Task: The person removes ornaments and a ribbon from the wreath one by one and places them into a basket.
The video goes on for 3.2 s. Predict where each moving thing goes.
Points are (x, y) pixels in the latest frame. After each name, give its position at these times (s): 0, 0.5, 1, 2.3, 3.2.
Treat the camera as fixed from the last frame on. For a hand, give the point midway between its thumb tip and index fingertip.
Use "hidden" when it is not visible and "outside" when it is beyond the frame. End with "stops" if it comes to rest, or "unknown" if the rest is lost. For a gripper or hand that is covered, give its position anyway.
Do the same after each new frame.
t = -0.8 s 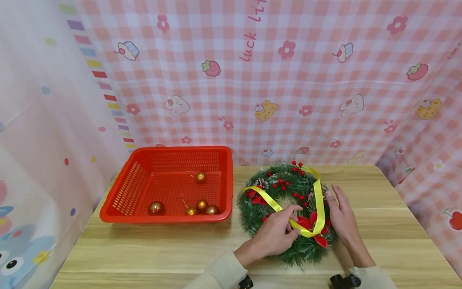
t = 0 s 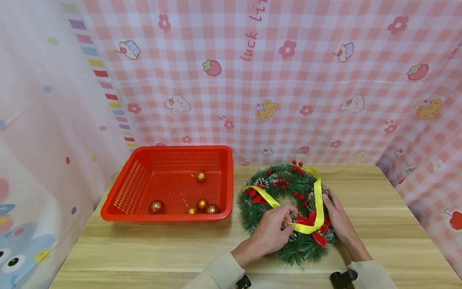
yellow satin ribbon: (306, 230) (298, 203) (277, 182) (174, 153) (139, 192)
left hand: (293, 216) (282, 202) (257, 178) (139, 139) (116, 155)

